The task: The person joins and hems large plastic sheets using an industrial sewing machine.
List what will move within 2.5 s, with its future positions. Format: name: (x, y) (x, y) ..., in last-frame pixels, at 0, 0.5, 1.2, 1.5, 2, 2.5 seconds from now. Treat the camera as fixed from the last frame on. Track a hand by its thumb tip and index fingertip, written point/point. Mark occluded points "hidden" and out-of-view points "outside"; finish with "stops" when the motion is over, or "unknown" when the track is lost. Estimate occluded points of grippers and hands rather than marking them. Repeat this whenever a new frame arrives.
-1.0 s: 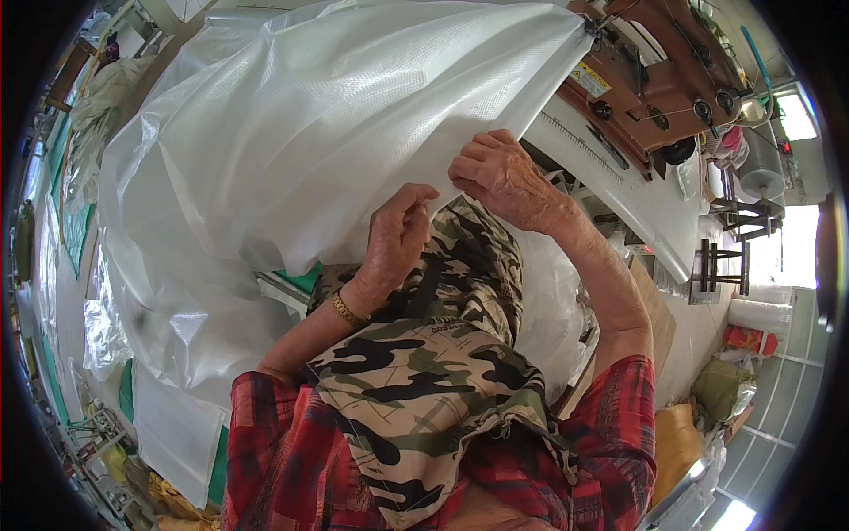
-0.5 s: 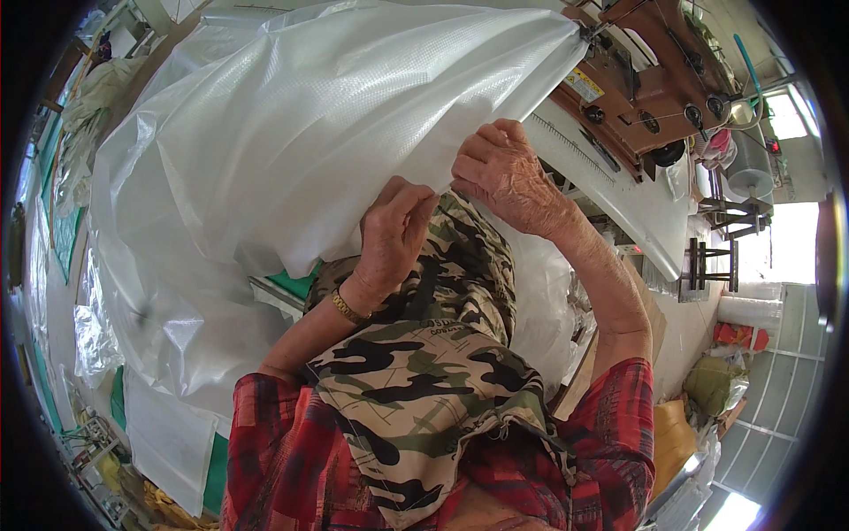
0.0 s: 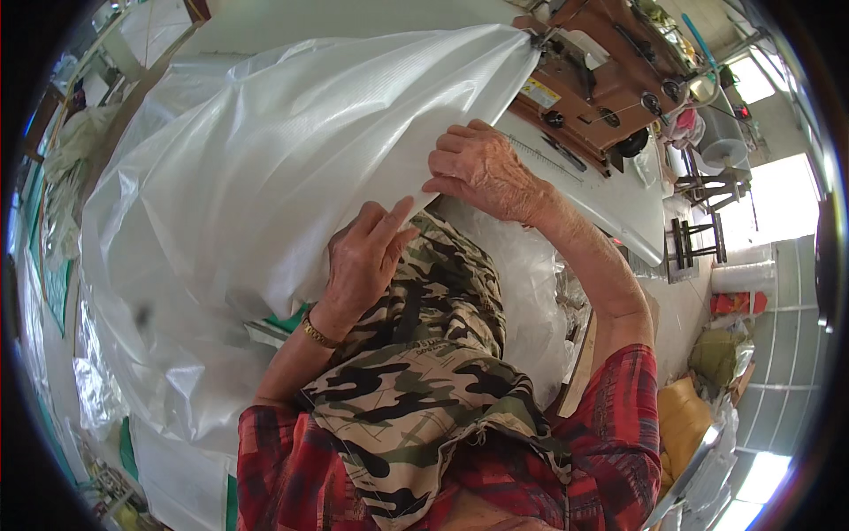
large translucent white plastic sheet: (281, 189) (291, 173) (330, 156) (354, 122) (383, 86) (362, 100)
left hand: (402, 226)/(409, 201) (398, 214)/(405, 201) (431, 239)/(445, 226) (452, 208)/(466, 194) (493, 114)/(492, 112) (495, 124)/(492, 85)
right hand: (432, 188)/(448, 174) (462, 151)/(485, 129) (491, 95)/(494, 110) (500, 88)/(488, 101) (513, 84)/(497, 97) (514, 85)/(496, 93)

